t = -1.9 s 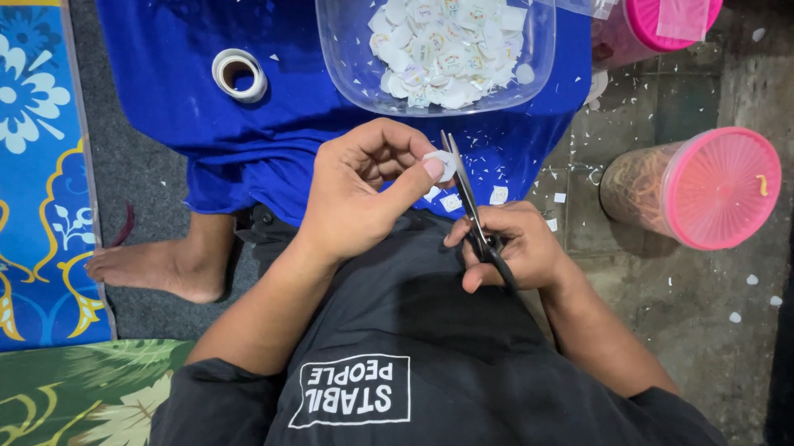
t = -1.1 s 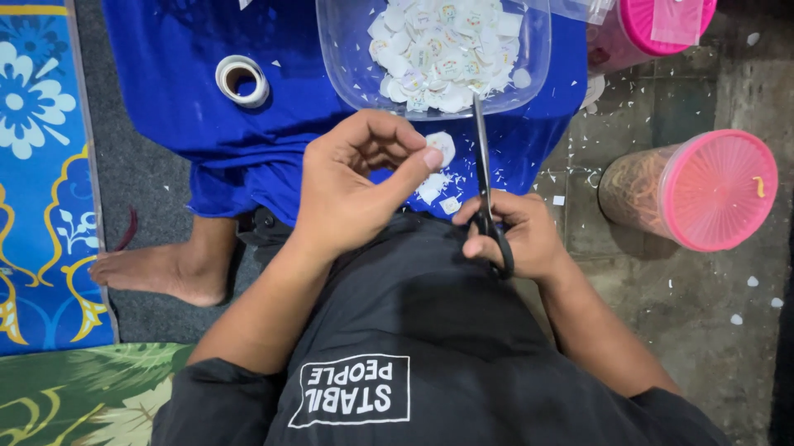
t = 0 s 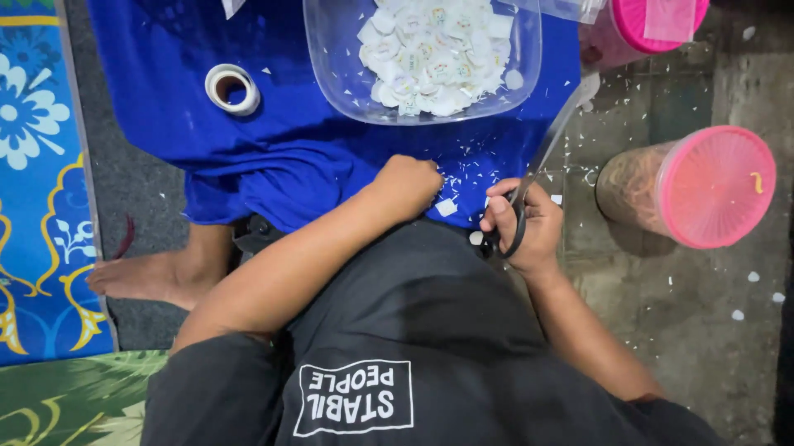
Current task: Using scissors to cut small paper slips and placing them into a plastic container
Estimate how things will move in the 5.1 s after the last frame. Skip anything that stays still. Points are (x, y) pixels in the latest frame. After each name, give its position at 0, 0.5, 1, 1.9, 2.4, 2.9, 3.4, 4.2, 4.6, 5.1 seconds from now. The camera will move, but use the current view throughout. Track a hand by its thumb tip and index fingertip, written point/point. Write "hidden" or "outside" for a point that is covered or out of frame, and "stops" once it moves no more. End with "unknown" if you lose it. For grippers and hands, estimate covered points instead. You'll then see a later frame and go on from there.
black-handled scissors: (526, 186) (507, 198) (465, 208) (481, 215) (483, 212) (485, 210) (483, 212) (485, 205) (480, 216) (475, 213)
small white paper slip: hidden (459, 164) (443, 133) (460, 157) (465, 160) (464, 158) (460, 157) (465, 160) (456, 163) (456, 161)
left hand: (426, 196)/(428, 187) (443, 166)/(448, 160) (427, 133)/(426, 121) (457, 160)/(443, 150) (463, 168)/(443, 155) (463, 168)/(443, 156) (461, 165)/(440, 154) (457, 160)/(446, 143) (449, 154)/(433, 134) (444, 155)/(418, 147)
right hand: (494, 196)/(492, 192) (468, 235)/(475, 208) (434, 277)/(435, 224) (460, 294)/(449, 231) (460, 290)/(452, 235) (464, 286)/(455, 235) (469, 293)/(454, 238) (473, 284)/(461, 237) (474, 299)/(457, 246) (460, 291)/(451, 243)

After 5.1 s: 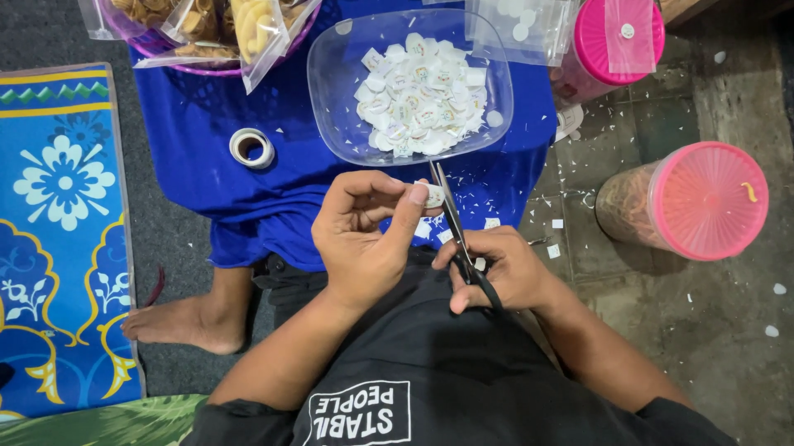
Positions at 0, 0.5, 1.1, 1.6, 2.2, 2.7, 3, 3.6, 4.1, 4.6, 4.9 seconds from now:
small white paper slip: (431, 196) (425, 177) (423, 176) (427, 182) (424, 188) (423, 189) (422, 191) (420, 187) (420, 188) (412, 173) (423, 183)
left hand: (419, 191)/(398, 186) (422, 181)/(415, 160) (415, 177)/(417, 164) (423, 183)/(418, 166) (422, 187)/(412, 167) (421, 187)/(414, 169) (421, 189)/(413, 172) (420, 184)/(412, 167) (422, 183)/(414, 165) (404, 173)/(406, 153) (419, 179)/(414, 152)
right hand: (450, 312)/(441, 269) (442, 281)/(442, 252) (444, 278)/(444, 253) (451, 291)/(445, 258) (451, 298)/(446, 264) (454, 306)/(446, 267) (454, 307)/(446, 266) (449, 297)/(444, 263) (450, 297)/(445, 264) (447, 284)/(441, 251) (442, 282)/(439, 249)

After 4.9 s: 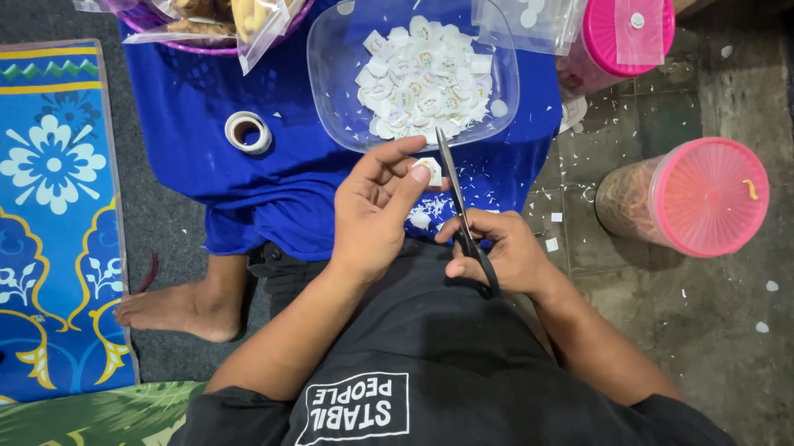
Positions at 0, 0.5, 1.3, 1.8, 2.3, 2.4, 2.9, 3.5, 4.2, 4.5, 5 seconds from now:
small white paper slip: (428, 172) (438, 187) (446, 181) (438, 171) (430, 164) (430, 163) (424, 164) (423, 166) (422, 169) (424, 172) (427, 178)
left hand: (424, 169)/(419, 141) (448, 189)/(443, 175) (443, 191)/(433, 173) (440, 184)/(427, 157) (428, 176)/(422, 161) (429, 175)/(423, 161) (424, 171)/(422, 165) (423, 174)/(421, 168) (427, 173)/(422, 170) (426, 175)/(420, 171) (435, 176)/(425, 172)
right hand: (445, 275)/(441, 241) (446, 274)/(446, 241) (450, 264)/(452, 235) (450, 263)/(451, 235) (446, 265)/(449, 238) (446, 265)/(448, 238) (444, 278)/(443, 247) (442, 277)/(441, 248) (454, 296)/(443, 255) stops

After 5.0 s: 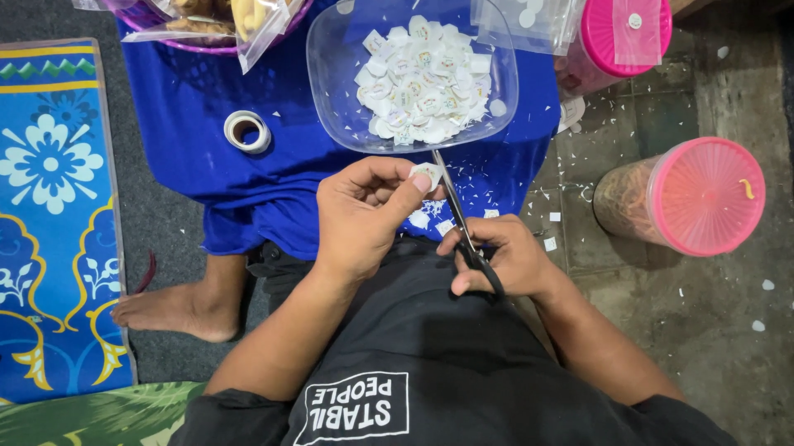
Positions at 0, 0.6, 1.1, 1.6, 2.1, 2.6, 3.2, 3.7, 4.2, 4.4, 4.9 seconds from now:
black-handled scissors: (462, 229) (463, 230) (460, 228) (483, 211) (482, 215) (482, 218) (486, 213) (463, 215) (458, 222) stops
small white paper slip: (373, 42) (373, 42) (373, 42) (373, 42) (373, 42) hidden hidden (417, 152) (412, 164) stops
left hand: (434, 176)/(424, 171) (434, 177)/(424, 172) (427, 177)/(422, 169) (376, 80)/(375, 64) (368, 60)/(367, 50) (379, 40)/(379, 36) (395, 91)/(400, 85) (414, 165)/(416, 149) (413, 174)/(412, 158) stops
right hand: (453, 293)/(446, 255) (453, 297)/(448, 257) (449, 290)/(447, 254) (462, 244)/(461, 228) (462, 238)/(464, 225) (463, 237)/(464, 227) (456, 249)/(458, 232) (445, 271)/(444, 242) (443, 280)/(443, 251) (444, 289)/(444, 254) (444, 290)/(443, 255)

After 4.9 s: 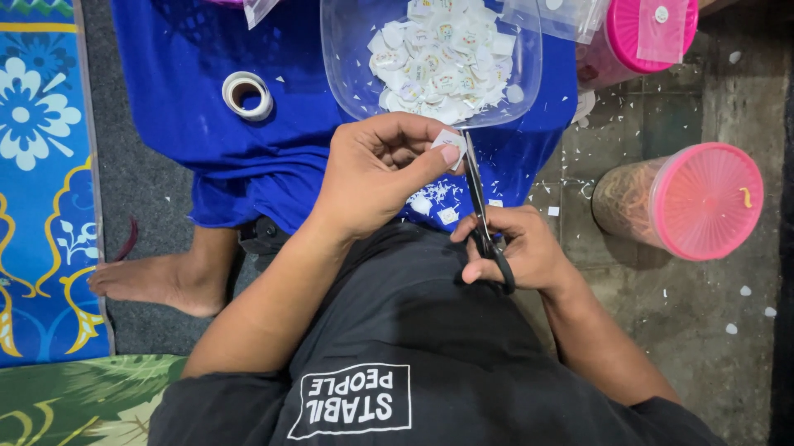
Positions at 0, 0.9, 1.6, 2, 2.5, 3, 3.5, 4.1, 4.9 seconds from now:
black-handled scissors: (481, 216) (480, 209) (474, 205) (471, 205) (469, 203) (479, 198) (484, 195) (489, 185) (494, 193)
small white paper slip: (449, 149) (439, 135) (444, 116) (442, 115) (443, 115) (459, 130) (467, 133) (464, 100) (466, 116)
left hand: (449, 159)/(448, 141) (436, 141)/(432, 125) (442, 121)/(432, 119) (439, 117)/(428, 115) (443, 118)/(429, 115) (465, 134)/(450, 116) (469, 140)/(461, 132) (470, 105)/(462, 96) (469, 118)/(466, 105)
right hand: (461, 280)/(462, 243) (458, 262)/(462, 232) (449, 260)/(451, 226) (443, 260)/(446, 225) (442, 259)/(447, 227) (451, 249)/(455, 219) (458, 244)/(462, 217) (457, 225)/(461, 196) (464, 248)/(465, 204)

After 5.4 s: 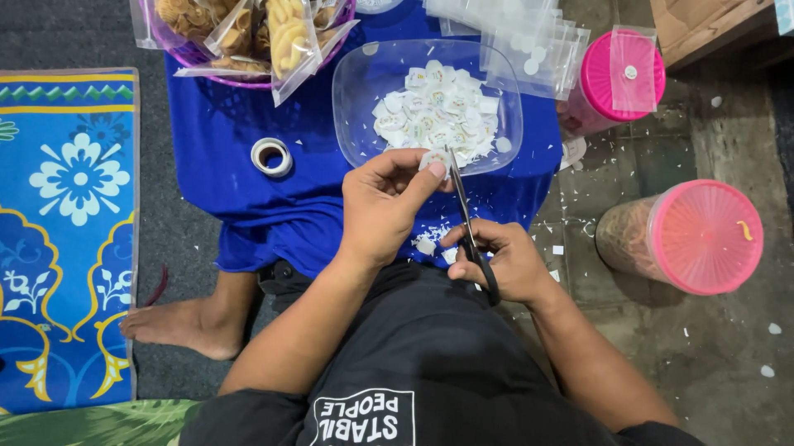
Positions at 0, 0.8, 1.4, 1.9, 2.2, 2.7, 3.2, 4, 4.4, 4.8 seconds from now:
small white paper slip: (434, 165) (435, 163) (432, 159) (424, 153) (437, 148) (437, 150) (437, 151) (437, 162) stops
left hand: (442, 166)/(438, 155) (442, 166)/(438, 157) (441, 163)/(438, 152) (424, 156)/(425, 154) (433, 157)/(435, 159) (433, 159)/(438, 165) (434, 161)/(439, 168) (433, 168)/(436, 141) (434, 167)/(432, 155) (432, 157)/(426, 152)

